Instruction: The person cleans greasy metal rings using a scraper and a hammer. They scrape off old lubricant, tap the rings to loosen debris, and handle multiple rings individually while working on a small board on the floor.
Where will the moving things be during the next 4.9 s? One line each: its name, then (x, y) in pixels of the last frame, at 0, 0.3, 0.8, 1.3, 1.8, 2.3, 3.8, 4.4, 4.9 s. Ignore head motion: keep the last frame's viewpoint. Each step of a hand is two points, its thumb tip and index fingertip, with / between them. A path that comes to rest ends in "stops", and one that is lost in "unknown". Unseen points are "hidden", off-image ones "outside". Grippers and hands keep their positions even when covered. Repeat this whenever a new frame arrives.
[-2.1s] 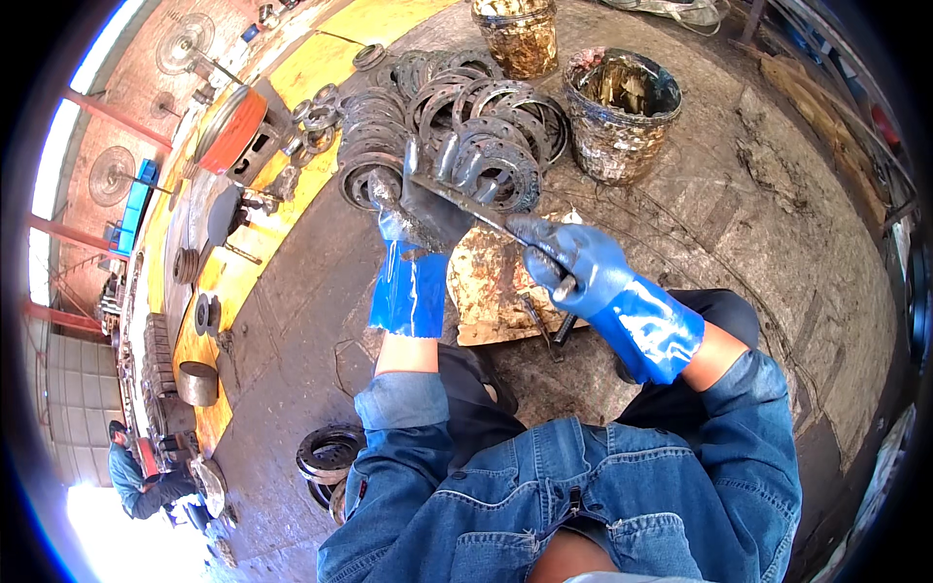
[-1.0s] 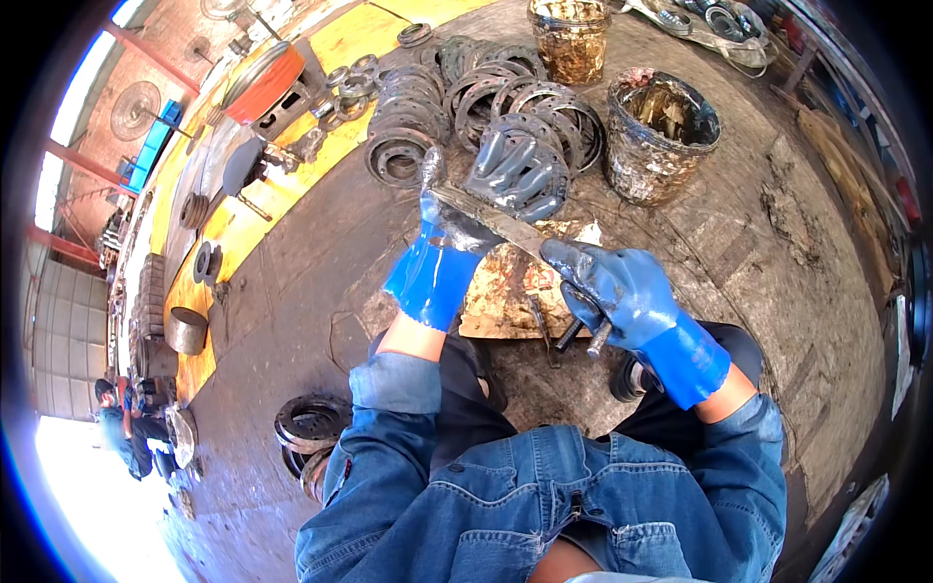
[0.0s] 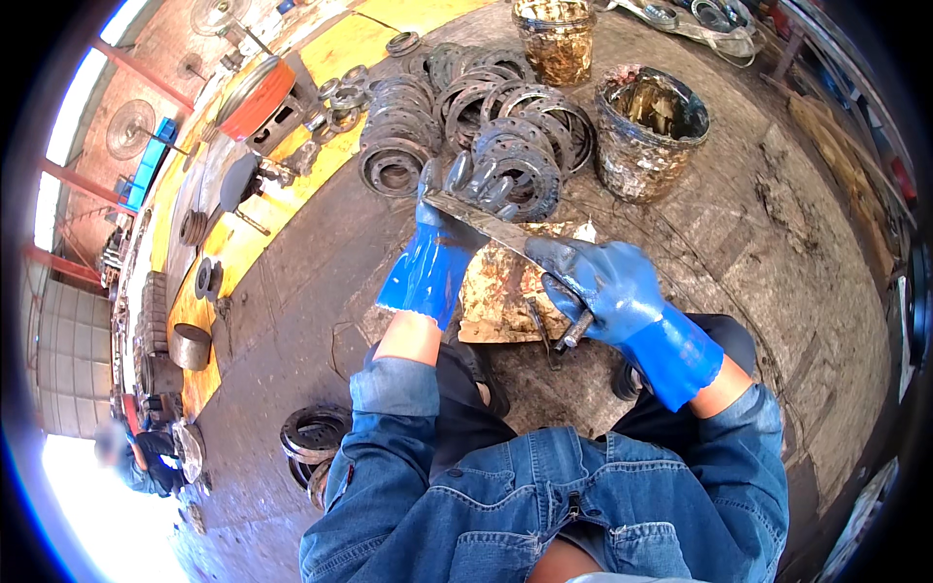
long metal scraper with T-handle: (507, 235) (519, 205) (525, 183) (511, 214) (523, 209) (618, 151) (650, 100) (676, 116) (688, 119)
left hand: (428, 161)/(469, 152) (428, 159)/(490, 142) (450, 162)/(469, 140) (463, 177)/(423, 137) (487, 192)/(482, 151) (521, 210)/(527, 197) (549, 247)/(546, 229) stops
right hand: (560, 289)/(540, 246) (568, 267)/(551, 226) (574, 257)/(558, 209) (581, 281)/(550, 230) (585, 260)/(563, 225) (646, 164)/(639, 166) (679, 97)/(675, 100) (687, 93)/(693, 92) (719, 108)/(724, 109)

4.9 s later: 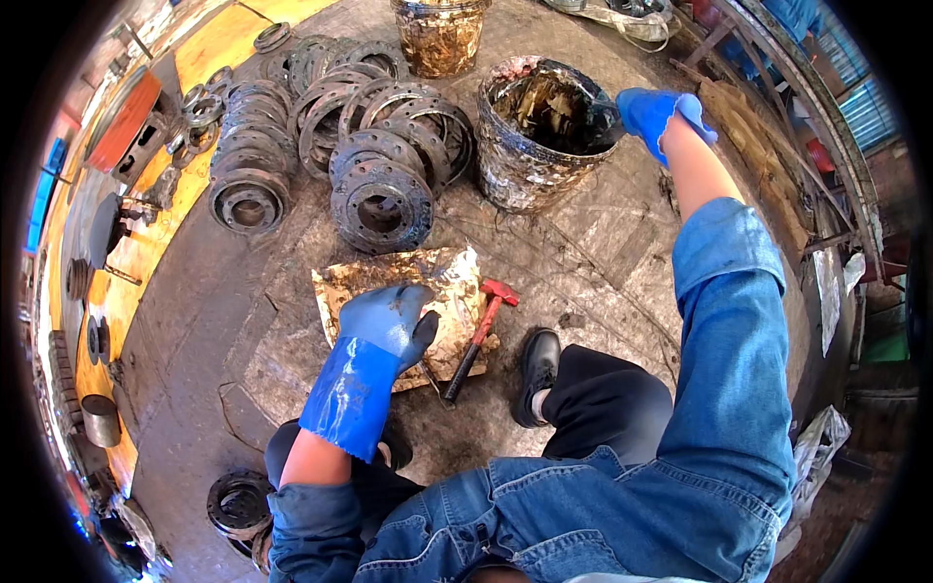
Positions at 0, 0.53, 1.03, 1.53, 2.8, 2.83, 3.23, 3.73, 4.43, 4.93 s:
long metal scraper with T-handle: (601, 128) (626, 139) (696, 174) (591, 196) (460, 246) (456, 241) (428, 213) (423, 205) (446, 212) (391, 190)
left hand: (429, 318)/(425, 294) (430, 320)/(423, 298) (407, 285)/(398, 268) (325, 313)/(317, 289) (340, 320)/(344, 315) (338, 320)/(343, 315) (307, 322)/(310, 309) (299, 313)/(303, 302) unknown
right hand: (644, 118)/(648, 117) (672, 149)/(668, 158) (711, 183)/(709, 184) (643, 218)/(617, 221) (471, 275)/(471, 273) (471, 274)/(471, 272) (446, 239)/(450, 238) (441, 229)/(443, 227) (469, 234)/(470, 232) (410, 201)/(419, 201)

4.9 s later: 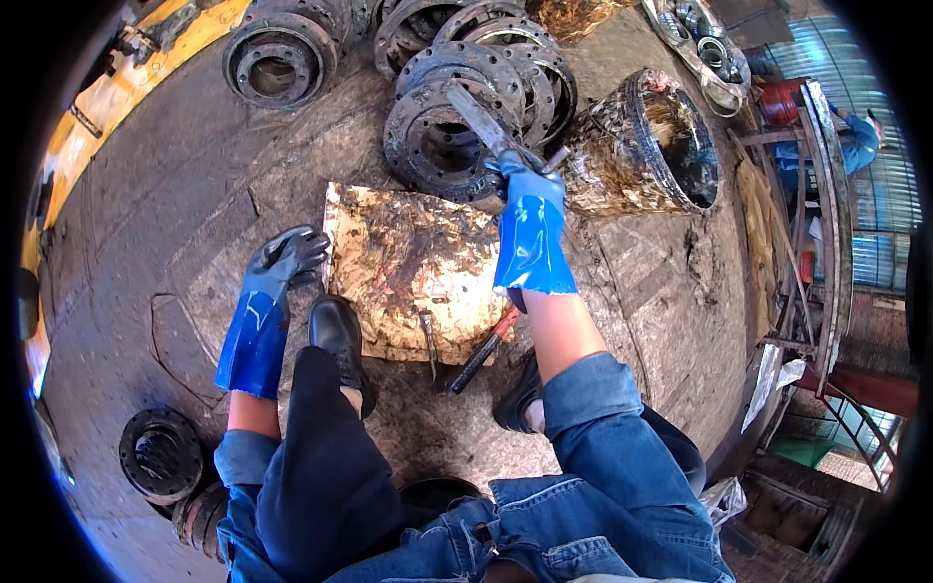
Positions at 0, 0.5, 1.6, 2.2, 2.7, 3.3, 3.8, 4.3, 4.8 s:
long metal scraper with T-handle: (488, 128) (544, 175) (418, 117) (635, 149) (660, 167) (487, 104) (406, 131) (416, 103) (400, 112)
left hand: (300, 244)/(306, 230) (293, 248)/(298, 233) (273, 249)/(285, 240) (266, 252)/(275, 236) (263, 252)/(273, 238) (254, 257)/(267, 244) (249, 263)/(262, 250) stops
right hand: (510, 154)/(514, 157) (569, 208)/(563, 210) (428, 110)/(439, 92) (674, 186)/(674, 183) (662, 208)/(668, 196) (468, 87)/(492, 86) (413, 103)/(425, 91) (429, 93)/(447, 82) (397, 117)/(416, 99)

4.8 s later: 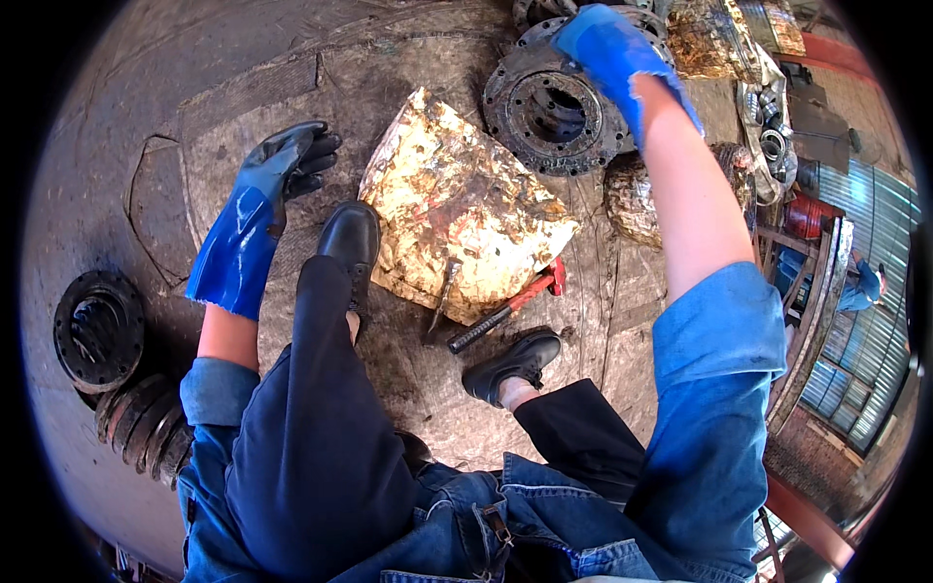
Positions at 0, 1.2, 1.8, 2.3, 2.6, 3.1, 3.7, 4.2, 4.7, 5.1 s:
long metal scraper with T-handle: (542, 61) (646, 177) (589, 185) (553, 173) (627, 202) (568, 188) (604, 168) (724, 256) (666, 213) (638, 175)
left hand: (303, 132)/(319, 125) (311, 134)/(327, 126) (315, 139)/(327, 131) (317, 138)/(329, 130) (324, 139)/(337, 131) (318, 142)/(330, 135) (314, 135)/(327, 130) (365, 129)/(370, 121) (581, 94)/(596, 64) (589, 88)/(609, 61)
right hand: (541, 64)/(560, 58) (670, 192)/(671, 186) (616, 207)/(615, 200) (582, 205)/(581, 201) (653, 229)/(653, 222) (589, 219)/(589, 213) (626, 226)/(622, 214) (702, 304)/(718, 286) (672, 247)/(666, 236) (642, 190)/(635, 186)

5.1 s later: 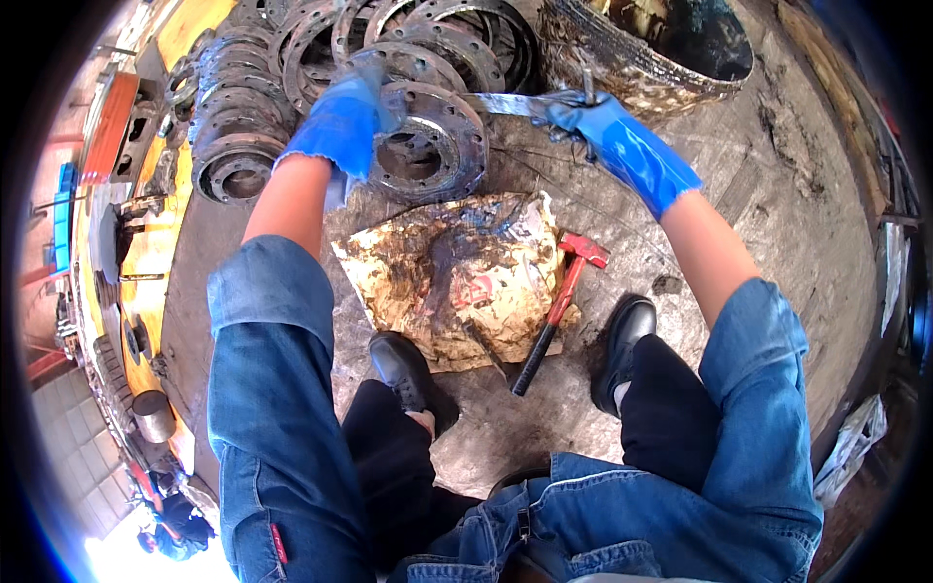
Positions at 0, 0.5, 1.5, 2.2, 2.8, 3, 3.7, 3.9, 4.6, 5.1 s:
long metal scraper with T-handle: (519, 105) (507, 139) (498, 214) (494, 215) (495, 214) (494, 219) (585, 163) (574, 161) stops
red hammer with black grip: (561, 303) (561, 303) (561, 303) (561, 303) (561, 303) (561, 303) (561, 303) (561, 303) (602, 293) (500, 338)
large thick metal outer ring: (423, 144) (421, 152) (392, 200) (383, 181) (401, 184) (393, 210) (422, 262) (407, 266) (434, 250) (417, 258)
small metal flange ring with bolt holes: (417, 150) (414, 157) hidden hidden hidden hidden (435, 262) (419, 266) (428, 262) (434, 258)
left hand: (396, 114)/(385, 73) (393, 127)/(385, 84) (343, 133)/(346, 139) (330, 153)/(323, 141) (346, 143)/(357, 146) (349, 154)/(347, 147) (401, 288)/(365, 238) (381, 244)/(356, 218) (422, 226)/(404, 208) (412, 222)/(405, 201)
right hand: (545, 108)/(545, 108) (519, 157)/(524, 164) (542, 247)/(536, 224) (524, 212)/(536, 221) (523, 216)/(538, 219) (522, 223)/(539, 224) (614, 167)/(616, 170) (616, 217)/(623, 212) (589, 306)/(587, 308) (475, 337)/(470, 344)

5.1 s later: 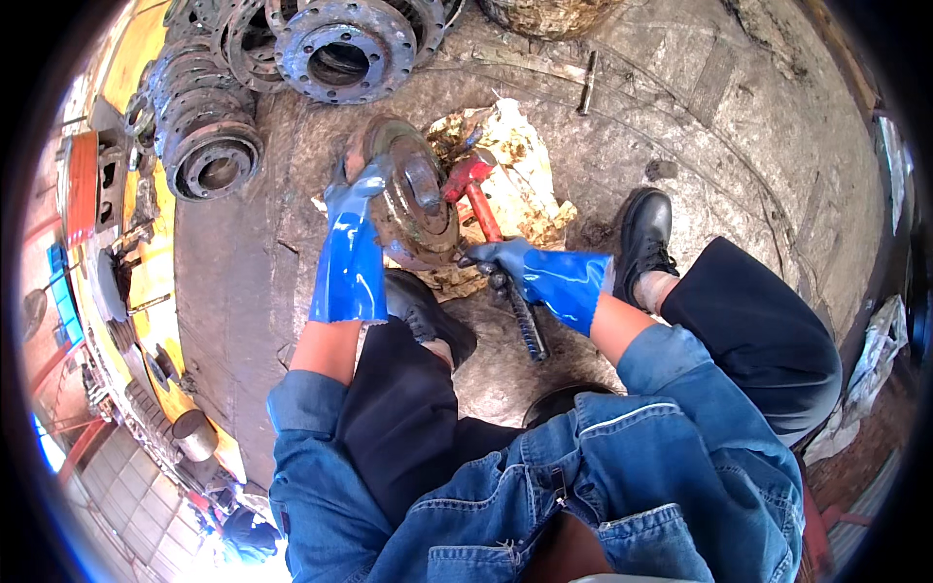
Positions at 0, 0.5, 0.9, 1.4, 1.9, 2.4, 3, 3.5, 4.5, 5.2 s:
red hammer with black grip: (494, 245) (472, 244) (519, 210) (501, 213) (513, 225) (579, 198) (535, 157) stops
large thick metal outer ring: (399, 192) (396, 193) (396, 195) (392, 195) (404, 187) (400, 186) (428, 160) (440, 157) (430, 146) (448, 144)
small metal flange ring with bolt holes: (414, 185) (406, 193) (404, 193) (400, 192) (408, 186) (406, 191) (380, 205) (373, 204) (369, 200) (327, 176)
left hand: (382, 153)/(371, 137) (373, 149)/(363, 133) (368, 157)/(358, 140) (366, 160)/(355, 143) (378, 151)/(365, 134) (372, 151)/(359, 133) (346, 164)/(339, 160) (412, 224)/(403, 214) (411, 224)/(408, 211) (345, 184)/(342, 172)
right hand: (471, 251)/(468, 261) (446, 266)/(449, 276) (489, 212)/(479, 224) (465, 228)/(458, 244) (490, 245)/(495, 254) (565, 199)/(587, 187) (427, 206)/(453, 173) (440, 183)/(463, 152) (428, 159)/(454, 134) (472, 140)/(461, 129)

